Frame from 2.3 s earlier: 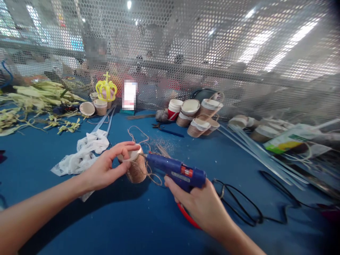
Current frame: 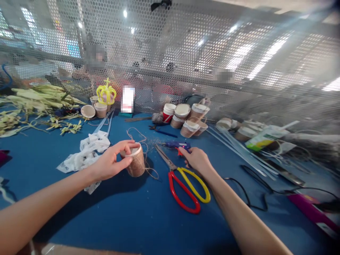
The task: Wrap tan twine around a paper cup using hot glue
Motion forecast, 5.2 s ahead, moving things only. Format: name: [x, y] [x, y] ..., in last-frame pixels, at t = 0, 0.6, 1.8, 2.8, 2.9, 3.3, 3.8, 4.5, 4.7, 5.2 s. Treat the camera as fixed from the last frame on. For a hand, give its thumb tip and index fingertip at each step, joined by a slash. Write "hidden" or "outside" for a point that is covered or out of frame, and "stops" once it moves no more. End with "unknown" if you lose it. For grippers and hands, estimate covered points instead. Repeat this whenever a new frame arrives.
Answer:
twine-wrapped paper cup: [135, 161] [136, 164] [138, 183] [137, 187] [136, 188] [133, 192] [133, 193] [137, 175] [138, 171] [140, 167]
left hand: [130, 158]/[127, 159] [131, 160]/[129, 161] [136, 172]/[128, 173] [134, 174]/[128, 172] [134, 174]/[127, 172] [134, 175]/[128, 173] [132, 175]/[127, 173] [137, 160]/[142, 152] [141, 163]/[143, 154] [137, 161]/[127, 171]
right hand: [180, 147]/[183, 156] [146, 165]/[146, 170] [152, 168]/[152, 173] [152, 171]/[154, 177] [152, 171]/[153, 174] [150, 174]/[150, 174] [151, 175]/[147, 175] [153, 170]/[152, 174] [154, 168]/[154, 171] [151, 169]/[149, 174]

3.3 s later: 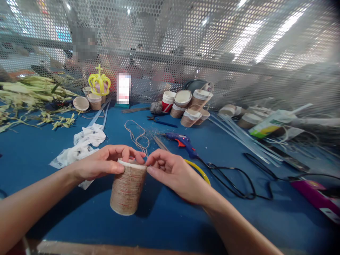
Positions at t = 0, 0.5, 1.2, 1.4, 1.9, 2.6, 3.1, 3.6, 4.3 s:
twine-wrapped paper cup: [128, 187] [128, 188] [133, 169] [134, 165] [137, 160] [134, 164] [132, 157] [132, 158] [133, 162]
length of tan twine: [142, 143] [143, 143] [142, 137] [142, 136] [140, 135] [139, 134] [137, 132] [137, 133] [141, 136]
left hand: [128, 170]/[122, 167] [126, 170]/[121, 167] [132, 153]/[139, 144] [136, 156]/[140, 146] [133, 153]/[123, 165] [138, 156]/[141, 153] [135, 156]/[138, 147] [137, 163]/[136, 141] [142, 166]/[141, 154]
right hand: [147, 167]/[147, 167] [148, 168]/[143, 168] [150, 163]/[149, 167] [151, 160]/[152, 163] [148, 162]/[147, 167] [149, 159]/[150, 163] [145, 163]/[144, 166] [146, 161]/[145, 164] [150, 156]/[146, 155]

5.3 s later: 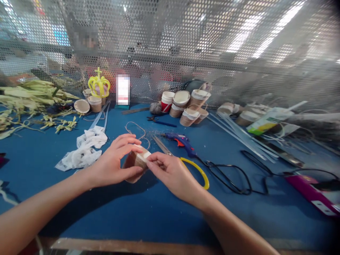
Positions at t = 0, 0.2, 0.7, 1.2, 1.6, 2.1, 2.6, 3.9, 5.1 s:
twine-wrapped paper cup: [137, 164] [137, 168] [133, 172] [131, 170] [133, 158] [134, 159] [134, 159] [133, 157] [133, 156]
blue hot glue gun: [182, 141] [182, 141] [182, 141] [182, 141] [182, 141] [182, 141] [182, 139] [167, 166] [169, 162]
left hand: [140, 170]/[143, 152] [141, 168]/[140, 164] [136, 169]/[129, 173] [134, 167]/[131, 171] [129, 154]/[129, 160] [127, 159]/[127, 165] [127, 157]/[127, 162] [127, 152]/[128, 157] [128, 151]/[127, 157]
right hand: [148, 162]/[145, 168] [145, 165]/[142, 172] [141, 168]/[138, 175] [141, 165]/[136, 169] [147, 173]/[144, 169] [179, 138]/[178, 142] [182, 142]/[183, 144] [155, 172]/[158, 174] [157, 167]/[167, 180]

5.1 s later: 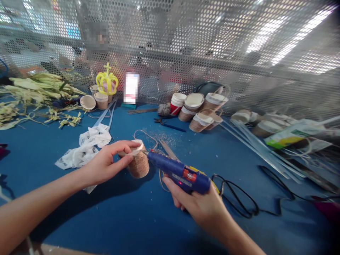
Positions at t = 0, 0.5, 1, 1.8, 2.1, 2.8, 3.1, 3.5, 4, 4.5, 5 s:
right hand: [165, 177]/[175, 194] [162, 178]/[168, 187] [161, 180]/[168, 189] [162, 178]/[167, 185] [163, 178]/[173, 192] [162, 183]/[169, 188] [161, 182]/[166, 185] [165, 176]/[172, 187] [165, 178]/[173, 191] [164, 178]/[172, 192] [164, 180]/[174, 196]

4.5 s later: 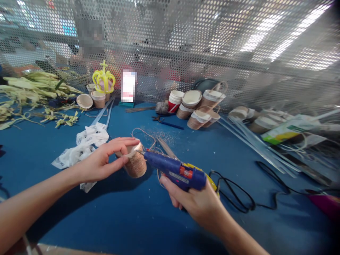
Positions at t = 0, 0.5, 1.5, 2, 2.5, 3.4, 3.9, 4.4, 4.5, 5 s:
blue hot glue gun: [176, 170] [177, 169] [178, 167] [176, 167] [177, 165] [176, 167] [177, 168] [177, 167] [177, 169] [173, 176]
right hand: [161, 175]/[170, 189] [161, 177]/[171, 192] [163, 173]/[172, 188] [163, 173]/[170, 186] [163, 173]/[171, 184] [163, 173]/[171, 184] [162, 174]/[173, 192] [163, 175]/[172, 192] [162, 175]/[171, 191] [158, 184]/[161, 187]

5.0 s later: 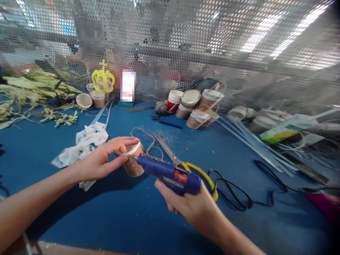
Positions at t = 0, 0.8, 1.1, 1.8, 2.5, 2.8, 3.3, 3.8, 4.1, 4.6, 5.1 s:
twine-wrapped paper cup: [133, 161] [134, 160] [134, 160] [133, 161] [134, 160] [133, 159] [131, 163] [131, 171] [131, 177] [131, 186] [130, 198]
blue hot glue gun: [171, 174] [176, 162] [176, 163] [171, 174] [177, 158] [191, 135] [186, 135] [189, 141] stops
length of tan twine: [151, 145] [151, 145] [151, 145] [151, 145] [151, 145] [151, 145] [151, 145] [147, 149] [149, 157] [150, 154] [148, 150]
left hand: [126, 156]/[122, 163] [126, 156]/[122, 163] [126, 156]/[122, 162] [125, 156]/[122, 163] [126, 156]/[122, 163] [126, 154]/[121, 161] [125, 155]/[121, 160] [126, 159]/[123, 164] [129, 163]/[123, 171] [131, 167]/[120, 172] [125, 171]/[119, 175]
right hand: [157, 182]/[160, 185] [162, 169]/[169, 179] [162, 169]/[170, 181] [157, 181]/[164, 189] [163, 165]/[173, 180] [181, 144]/[185, 149] [184, 136]/[187, 142] [142, 172]/[147, 173] [152, 160]/[156, 171] [151, 162]/[154, 169] [148, 167]/[143, 167]

